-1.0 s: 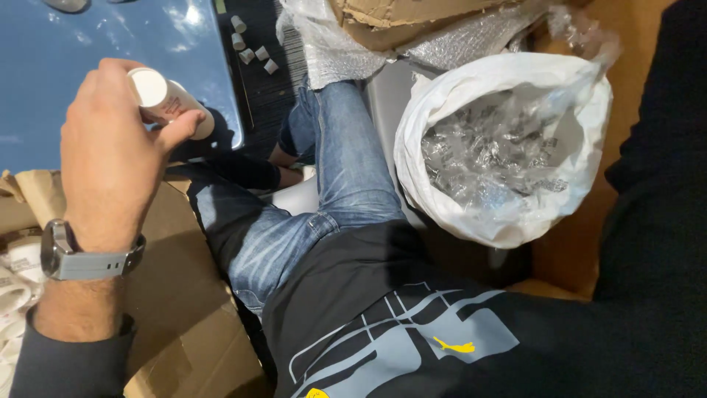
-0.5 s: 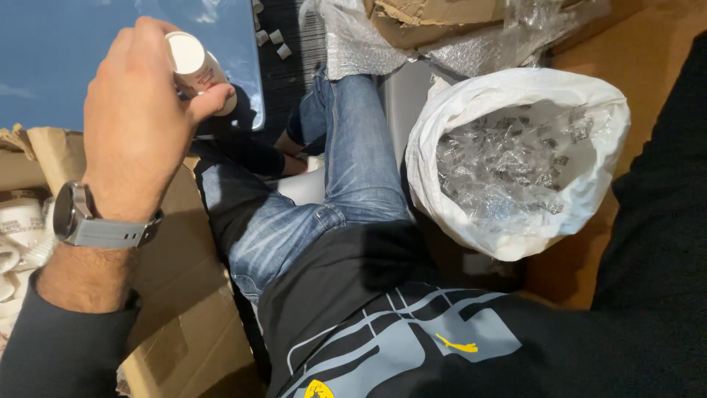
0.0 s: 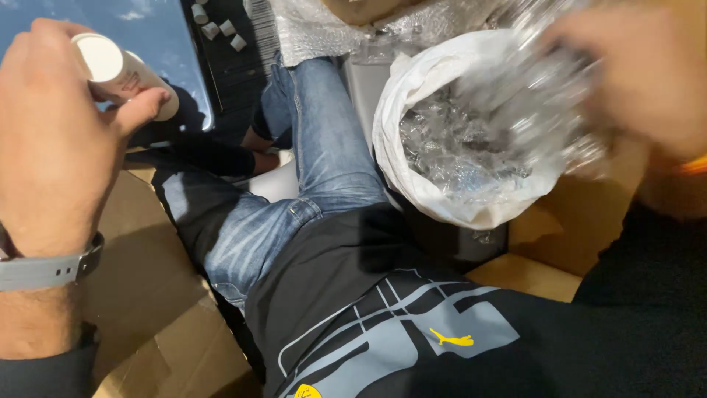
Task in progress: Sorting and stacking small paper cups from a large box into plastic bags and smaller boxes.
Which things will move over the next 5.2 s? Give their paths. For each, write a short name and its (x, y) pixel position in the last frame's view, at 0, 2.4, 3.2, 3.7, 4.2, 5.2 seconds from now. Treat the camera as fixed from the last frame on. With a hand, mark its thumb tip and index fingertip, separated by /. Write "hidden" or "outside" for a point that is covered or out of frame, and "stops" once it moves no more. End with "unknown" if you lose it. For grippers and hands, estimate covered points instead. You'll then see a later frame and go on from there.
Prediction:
tall stack of paper cups: (127, 76) hidden (113, 38) (111, 32) (111, 32) (109, 54)
bunch of clear plastic sleeves: (536, 94) hidden (417, 42) stops
white woven sack: (470, 138) (470, 138) (470, 138) (446, 81) (513, 131) (454, 151)
left hand: (160, 105)/(94, 63) (152, 104)/(137, 92) (152, 68)/(76, 6) (166, 76)/outside (155, 86)/outside (118, 102)/(37, 99)

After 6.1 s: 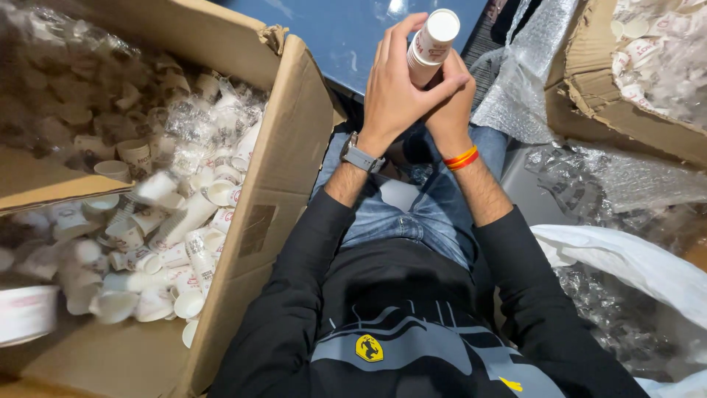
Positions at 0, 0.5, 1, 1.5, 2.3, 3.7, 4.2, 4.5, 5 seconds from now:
tall stack of paper cups: (431, 50) (433, 44) (431, 46) (419, 34) (406, 23) (458, 49) (458, 49) (458, 49) (461, 25)
small white paper cup: hidden hidden hidden hidden (155, 185) (560, 60) (522, 36) (498, 20) (477, 5)
left hand: (463, 80)/(419, 15) (460, 76)/(421, 25) (447, 70)/(421, 30) (429, 65)/(402, 20) (409, 57)/(372, 17) (422, 188)/(421, 182) (428, 186)/(429, 177) (470, 138)/(447, 126) (494, 40)/(474, 14)
right hand: (411, 69)/(425, 48) (407, 68)/(424, 46) (409, 68)/(429, 49) (348, 114)/(340, 94) (185, 186)/(167, 179) (562, 74)/(589, 47) unknown

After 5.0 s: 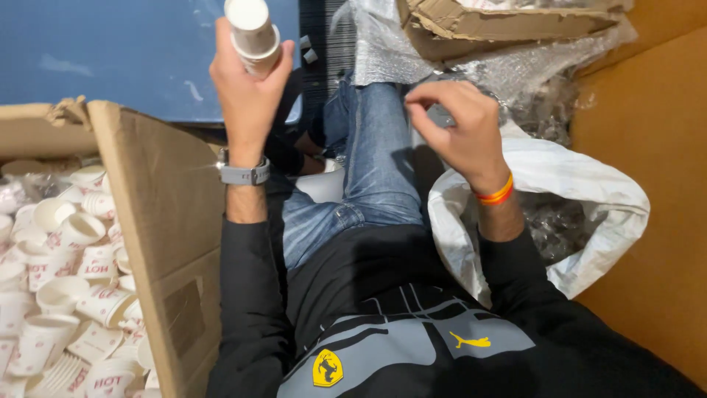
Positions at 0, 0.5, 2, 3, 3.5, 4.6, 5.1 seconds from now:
tall stack of paper cups: (254, 39) (251, 29) (252, 39) (235, 43) (257, 48) stops
clear plastic sleeve: hidden hidden hidden hidden (493, 109) (346, 238) (326, 191)
left hand: (290, 44)/(254, 27) (264, 44)/(224, 21) (280, 57)/(232, 30) (264, 64)/(199, 21) (360, 158)/(339, 124) (340, 179)/(323, 197) (292, 154)/(303, 148)
right hand: (416, 99)/(418, 92) (38, 312)/(3, 307) (133, 183)/(107, 167) (468, 135)/(476, 113) (495, 96)/(482, 97) (341, 204)/(340, 183) (345, 135)/(342, 130)

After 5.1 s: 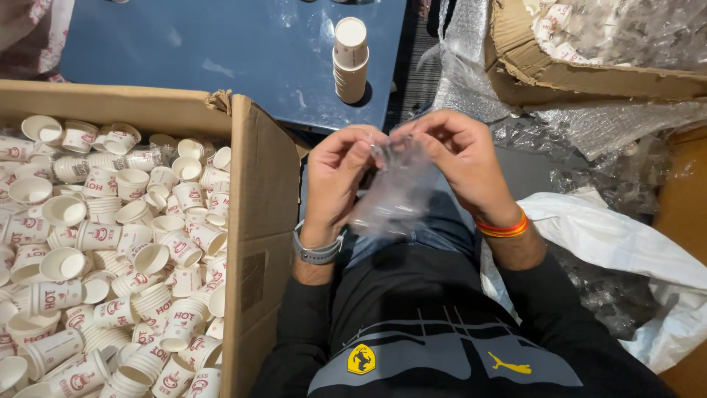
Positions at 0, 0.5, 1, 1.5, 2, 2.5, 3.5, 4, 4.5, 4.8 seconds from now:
tall stack of paper cups: (350, 61) (350, 61) (352, 56) (376, 218) (403, 179) (406, 184) (394, 137) (372, 90) outside outside
clear plastic sleeve: (393, 188) outside (355, 35) (381, 226) (405, 173) (402, 175) (394, 137) (372, 90) outside outside
left hand: (368, 149)/(378, 146) (323, 25)/(330, 24) (329, 67)/(328, 69) (356, 128)/(361, 127) (413, 167)/(393, 158) (404, 166)/(399, 123) (366, 143)/(371, 112) (328, 89)/(336, 75) (322, 102)/(290, 79) (323, 99)/(290, 76)
right hand: (419, 138)/(416, 133) (389, 13)/(378, 19) (370, 63)/(369, 61) (405, 131)/(409, 122) (417, 163)/(419, 147) (410, 162)/(414, 142) (381, 164)/(388, 87) (362, 135)/(370, 50) (256, 10)/outside outside

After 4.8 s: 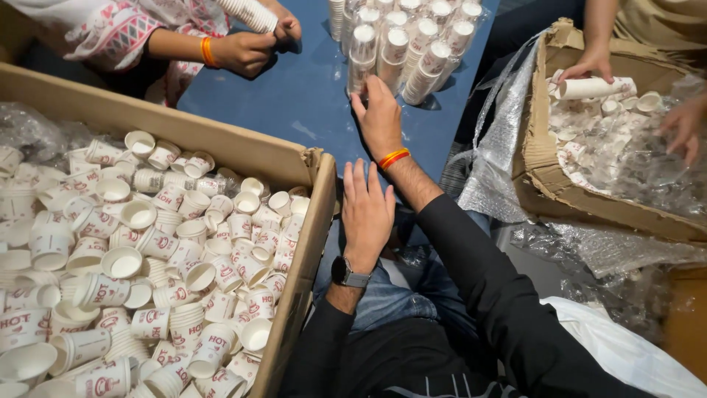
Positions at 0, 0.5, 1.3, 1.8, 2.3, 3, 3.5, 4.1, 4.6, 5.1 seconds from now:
tall stack of paper cups: (361, 60) (337, 71) stops
clear plastic sleeve: (361, 57) (337, 71) stops
small white paper cup: hidden hidden (299, 137) (373, 123) (386, 130) (386, 130) (386, 130) (377, 127) (390, 134) (403, 141)
short stack of nested paper cups: hidden hidden hidden hidden (188, 332) (425, 104) (378, 126) (351, 135) (377, 135) (405, 135)
small white paper cup: hidden hidden hidden hidden hidden hidden hidden (233, 266) (333, 114) (409, 129)
left hand: (390, 187)/(370, 163) (374, 182)/(351, 158) (360, 172)/(333, 151) (358, 168)/(328, 144) (364, 170)/(333, 146) (400, 161)/(369, 125) (388, 147)/(358, 108) (365, 148)/(357, 137) (394, 151)/(362, 127) (404, 152)/(400, 126)
right hand: (353, 92)/(367, 89) (309, 135)/(318, 128) (274, 148)/(276, 144) (362, 146)/(358, 134) (218, 360)/(174, 344) (419, 110)/(438, 79) (367, 140)/(372, 93) (245, 275)/(229, 251) (329, 145)/(324, 103) (401, 143)/(414, 121)

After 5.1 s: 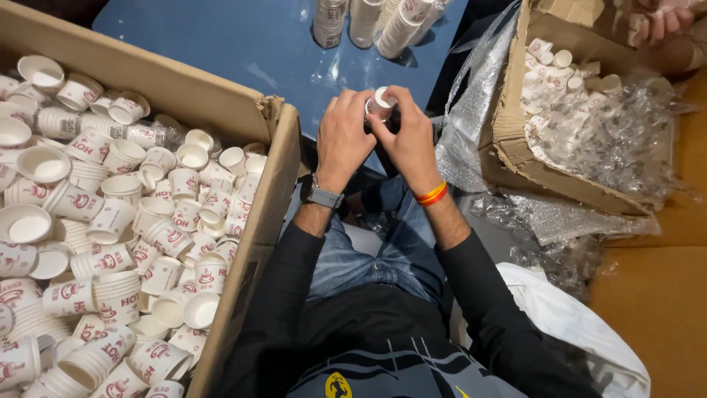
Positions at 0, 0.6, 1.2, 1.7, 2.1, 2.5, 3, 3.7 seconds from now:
small white paper cup: (373, 113) (362, 103) (367, 115) (370, 117) (369, 100) (361, 99) (369, 97) (372, 119)
short stack of nested paper cups: (377, 108) (336, 114) (351, 118) (368, 116) (346, 109) (332, 113) (342, 108) (363, 119)
small white paper cup: (382, 101) (357, 97) (368, 106) (375, 107) hidden hidden hidden hidden
short stack of nested paper cups: hidden (130, 249) (196, 213) (397, 86) (365, 93) (357, 91) (367, 89) hidden
small white paper cup: hidden hidden hidden hidden hidden (118, 232) (163, 188) (376, 105)
left hand: (373, 126)/(372, 96) (364, 125)/(341, 98) (372, 129)/(354, 102) (380, 131)/(363, 103) (363, 122)/(346, 101) (359, 124)/(336, 98) (363, 121)/(344, 99) (381, 130)/(362, 104)
right hand: (371, 116)/(388, 92) (144, 253)/(116, 239) (205, 213)/(168, 195) (394, 102)/(421, 70) (295, 123)/(297, 104) (162, 235)/(134, 233) (193, 202)/(151, 182) (374, 111)/(379, 97)

